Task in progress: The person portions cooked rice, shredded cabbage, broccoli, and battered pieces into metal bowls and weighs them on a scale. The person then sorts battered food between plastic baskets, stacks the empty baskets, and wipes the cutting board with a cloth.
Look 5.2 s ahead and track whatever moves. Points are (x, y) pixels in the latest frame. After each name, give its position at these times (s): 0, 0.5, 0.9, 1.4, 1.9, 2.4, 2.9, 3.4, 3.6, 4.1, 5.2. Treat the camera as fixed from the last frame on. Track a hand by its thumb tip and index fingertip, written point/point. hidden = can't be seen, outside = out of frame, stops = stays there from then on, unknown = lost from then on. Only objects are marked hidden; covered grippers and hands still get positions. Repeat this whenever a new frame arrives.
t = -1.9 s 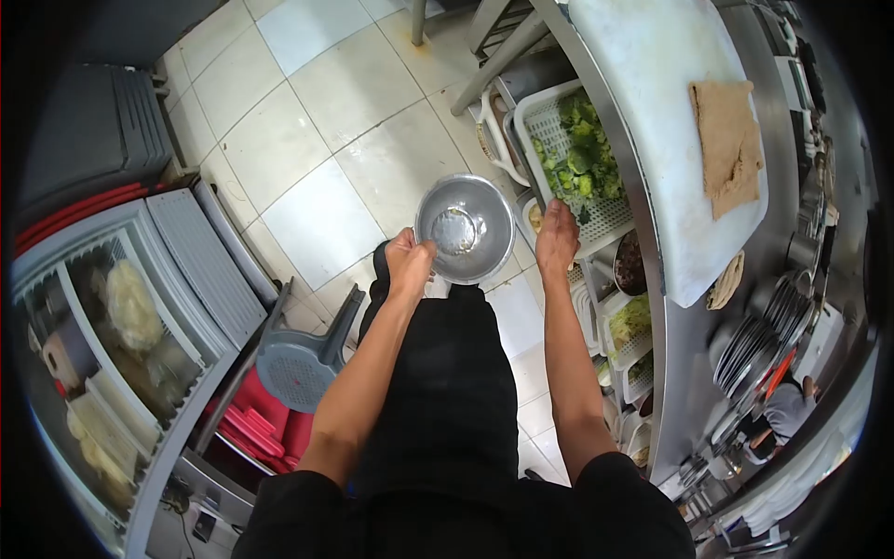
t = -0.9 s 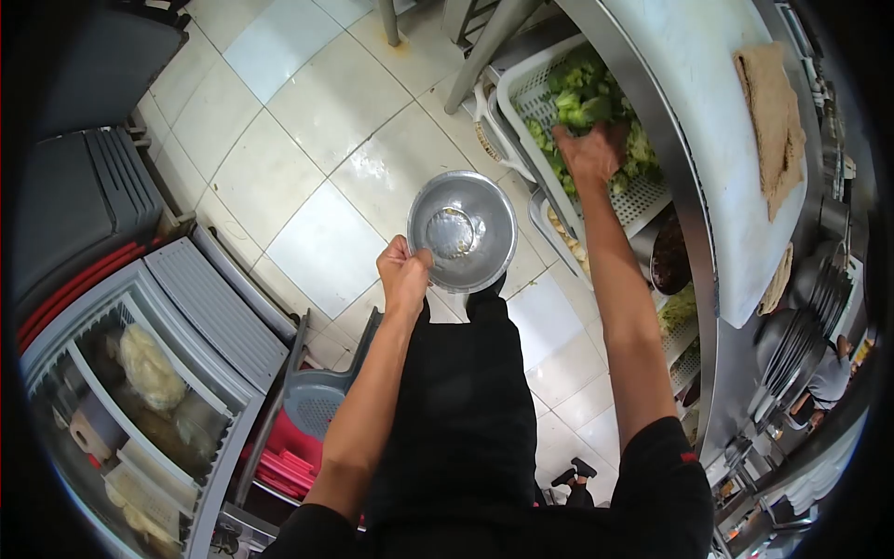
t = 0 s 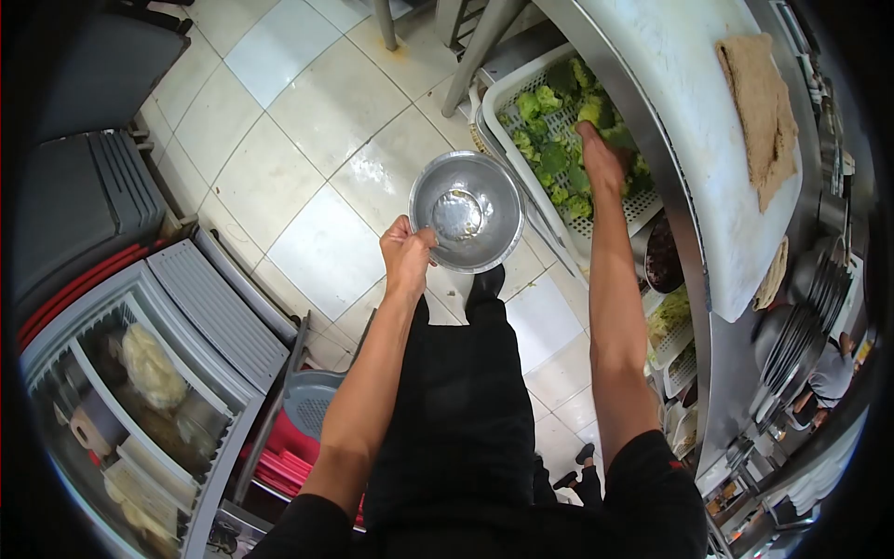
metal bowl: (465, 212) (441, 233) (457, 231) (462, 232) (472, 252) (690, 432) (834, 375) (825, 363) stops
handful of broccoli florets: (603, 123) (435, 233) (457, 233) (463, 232) (471, 252) (689, 425) (832, 373) (825, 360) stops
small handful of broccoli florets: hidden hidden hidden (583, 168) (581, 230) (765, 477) (739, 495) (731, 486) (746, 474) (804, 424) (767, 432)
left hand: (431, 231)/(417, 237) (405, 257)/(403, 243) (416, 259)/(417, 235) (425, 259)/(426, 232) (431, 279)/(433, 252) (669, 450)/(694, 414) (837, 360)/(839, 352) (835, 343)/(831, 343) (833, 365)/(829, 357) (802, 436)/(805, 422) (795, 434)/(800, 422)
right hand: (572, 131)/(598, 126) (458, 254)/(454, 200) (576, 169)/(605, 141) (572, 174)/(590, 155) (572, 229)/(590, 207) (767, 471)/(782, 453) (744, 495)/(751, 479) (737, 484)/(739, 477) (752, 472)/(751, 466) (801, 425)/(806, 427) (779, 422)/(780, 418)

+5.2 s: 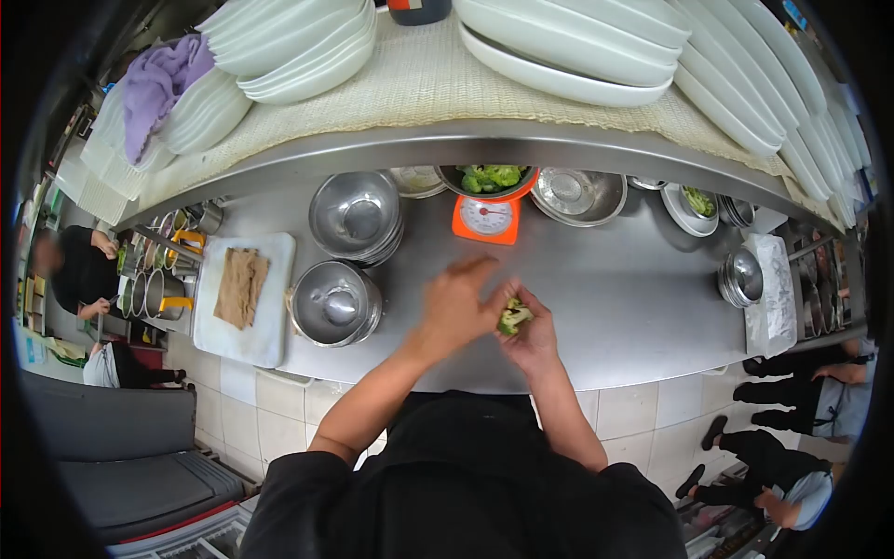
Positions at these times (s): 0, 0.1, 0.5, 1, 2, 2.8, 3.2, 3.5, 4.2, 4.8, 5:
metal bowl: (486, 177) (486, 177) (497, 177) (661, 257) hidden hidden hidden hidden hidden hidden hidden
handful of broccoli florets: (489, 177) (489, 177) (496, 177) (660, 261) hidden hidden hidden hidden hidden hidden hidden
small handful of broccoli florets: (513, 316) (537, 324) (609, 377) (638, 408) (336, 403) hidden hidden hidden hidden hidden hidden
empty metal bowl: (355, 212) (355, 212) (355, 212) (355, 212) (355, 212) (357, 201) (169, 268) (175, 291) (110, 237) stops
left hand: (504, 275)/(490, 260) (472, 226)/(460, 216) (449, 161)/(449, 162) (634, 253)/(626, 244) (326, 392)/(332, 390) (231, 365)/(246, 355) (159, 285)/(177, 295) (168, 301)/(172, 301) (89, 293)/(97, 284) (65, 395)/(67, 375) (61, 393)/(62, 375)
right hand: (528, 282)/(509, 284) (548, 293)/(537, 296) (626, 352)/(618, 355) (659, 405)/(652, 395) (346, 430)/(346, 422) (344, 237)/(358, 227) (179, 312)/(176, 301) unknown

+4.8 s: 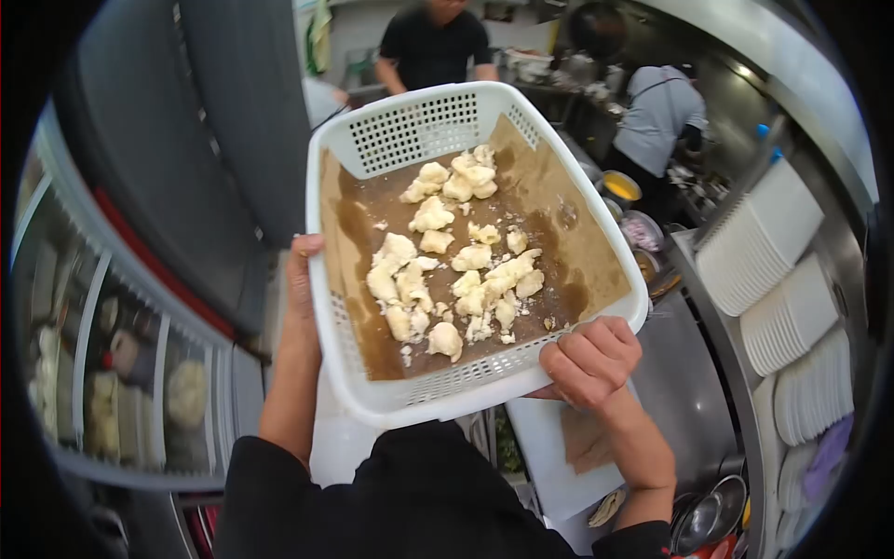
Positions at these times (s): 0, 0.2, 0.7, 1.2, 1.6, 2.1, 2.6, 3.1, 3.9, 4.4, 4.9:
white basket lined with greasy brown paper: (472, 252) (470, 238) (459, 279) (464, 336) (489, 348) (649, 358) (676, 373) stops
white basket full of battered pieces: (568, 476) (568, 476) (568, 476) (568, 476) (568, 476) (568, 476) (562, 497) (551, 487) (547, 499) (541, 533) (528, 475)
left hand: (316, 231)/(356, 209) (329, 249)/(362, 213) (353, 268)/(384, 253) (393, 268)/(422, 276) (431, 261)/(453, 271) (636, 273)/(637, 285) (468, 413)/(458, 414) (536, 426)/(533, 423) (524, 427)/(524, 425) (466, 460)/(471, 463) (427, 433)/(431, 437)
right hand: (522, 370)/(555, 354) (542, 385)/(583, 350) (575, 355)/(585, 348) (492, 502)/(494, 511) (445, 487)/(443, 492) (451, 505)/(445, 507) (548, 480)/(542, 491) (533, 489)/(530, 489) (531, 513)/(535, 516) outside outside

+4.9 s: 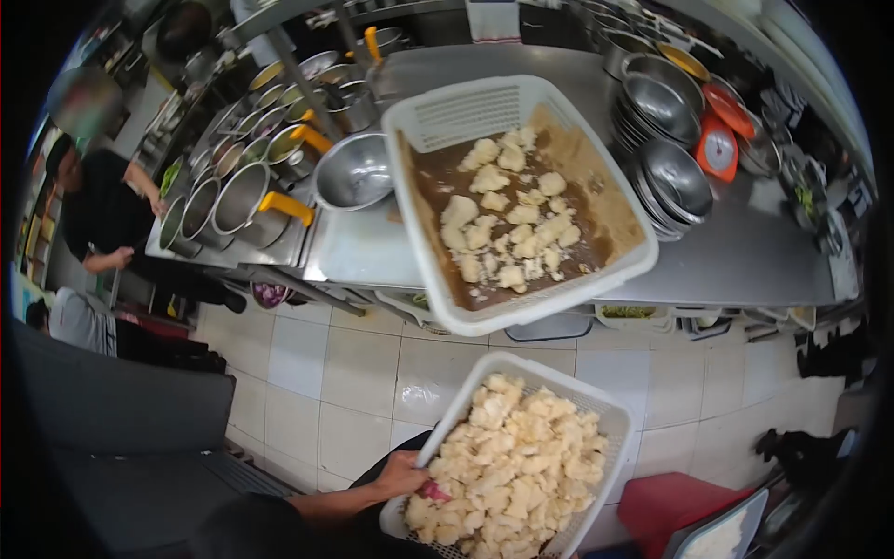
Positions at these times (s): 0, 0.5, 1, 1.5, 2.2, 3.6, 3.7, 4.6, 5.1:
white basket full of battered pieces: (510, 464) (327, 427) (308, 341) (328, 294) (315, 289) (324, 294) (324, 293) (318, 292) (312, 292)
handful of battered pieces: hidden hidden hidden (504, 142) (479, 197) hidden hidden hidden hidden
handful of battered pieces: hidden hidden hidden hidden hidden (451, 179) (451, 179) (456, 195) (265, 155)
left hand: (430, 471)/(437, 467) (271, 465)/(280, 455) (261, 385)/(269, 370) (253, 363)/(260, 352) stops
right hand: (556, 545)/(555, 549) (468, 520)/(474, 509) (464, 415)/(474, 403) (489, 167)/(516, 115) (485, 224)/(464, 171) (440, 225)/(443, 159) (519, 221)/(523, 146) (516, 244)/(503, 202) (429, 266)/(422, 209)

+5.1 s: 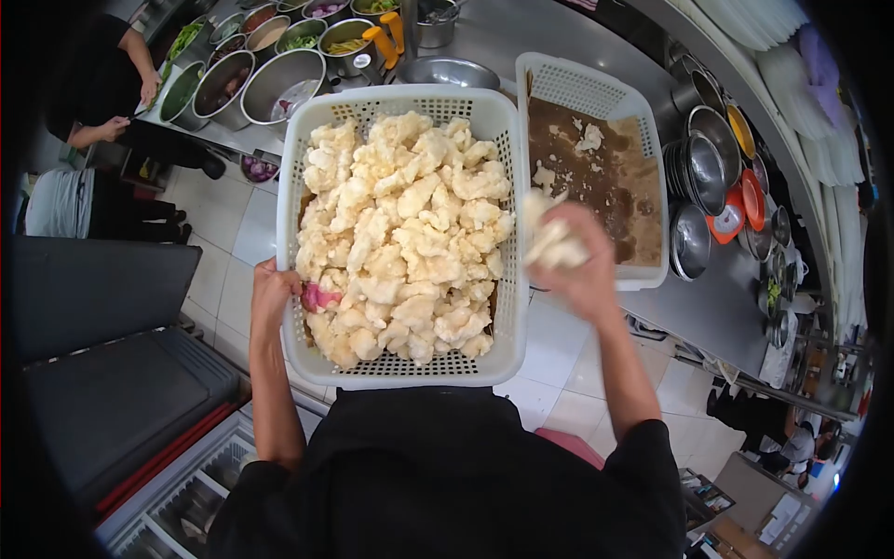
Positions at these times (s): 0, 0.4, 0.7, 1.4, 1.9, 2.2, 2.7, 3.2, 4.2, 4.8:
white basket lined with greasy brown paper: (592, 175) (592, 175) (592, 175) (608, 175) (651, 224) (558, 259) (411, 291) (377, 333) (126, 57) (115, 63)
white basket full of battered pieces: (402, 235) (402, 235) (403, 234) (405, 238) (428, 216) (425, 210) (437, 282) (592, 231) stops
handful of battered scraps: hidden hidden (555, 216) (576, 232) (617, 307) (535, 338) (428, 382) (413, 401) (164, 150) (204, 136)
left hand: (295, 281)/(303, 266) (295, 280)/(304, 265) (295, 281)/(304, 264) (294, 282)/(304, 265) (290, 278)/(297, 264) (290, 277)/(297, 265) (315, 332)/(316, 286) (290, 460)/(327, 415) (145, 199)/(139, 179) (139, 203)/(136, 184)
right hand: (534, 262)/(547, 218) (540, 213)/(544, 174) (554, 207)/(564, 162) (612, 285)/(615, 274) (651, 396)/(659, 352) (596, 439)/(600, 395) (553, 476)/(548, 416) (551, 457)/(538, 411) (170, 113)/(168, 68) (194, 141)/(187, 95)

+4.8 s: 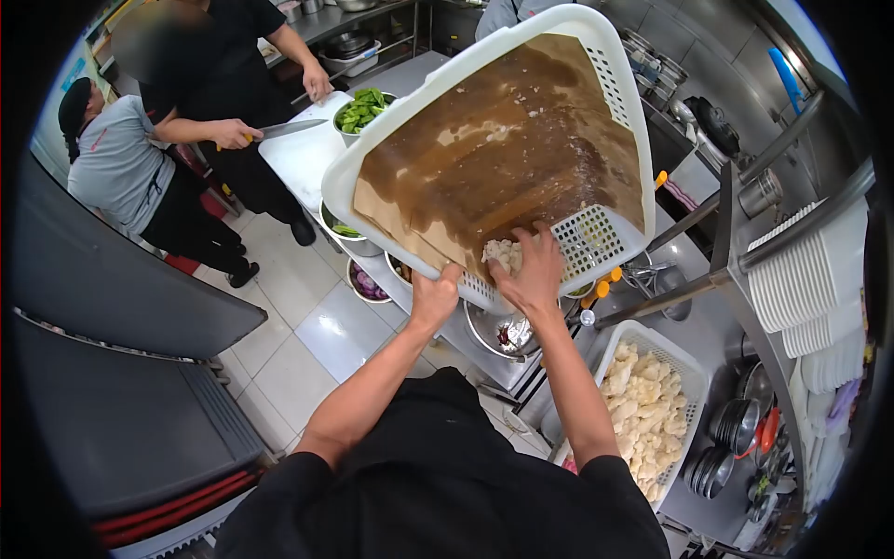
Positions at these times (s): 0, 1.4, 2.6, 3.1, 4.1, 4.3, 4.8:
white basket lined with greasy brown paper: (496, 161) (499, 168) (279, 130) (234, 164) (245, 143) (244, 134) (247, 114)
handful of battered scraps: (504, 256) (498, 329) (498, 329) hidden hidden hidden hidden
small clear plastic bag: (514, 333) hidden (499, 294) hidden hidden hidden hidden
left hand: (455, 262)/(456, 248) (452, 260)/(456, 250) (229, 179)/(241, 171) (192, 206)/(199, 202) (224, 142)/(212, 152) (234, 129)/(218, 135) (247, 131)/(225, 138)
right hand: (508, 258)/(521, 230) (507, 277)/(505, 262) (516, 295)/(520, 278) (326, 218)/(336, 200) (279, 175)/(278, 179) (273, 167)/(272, 170) (266, 144)/(264, 146)

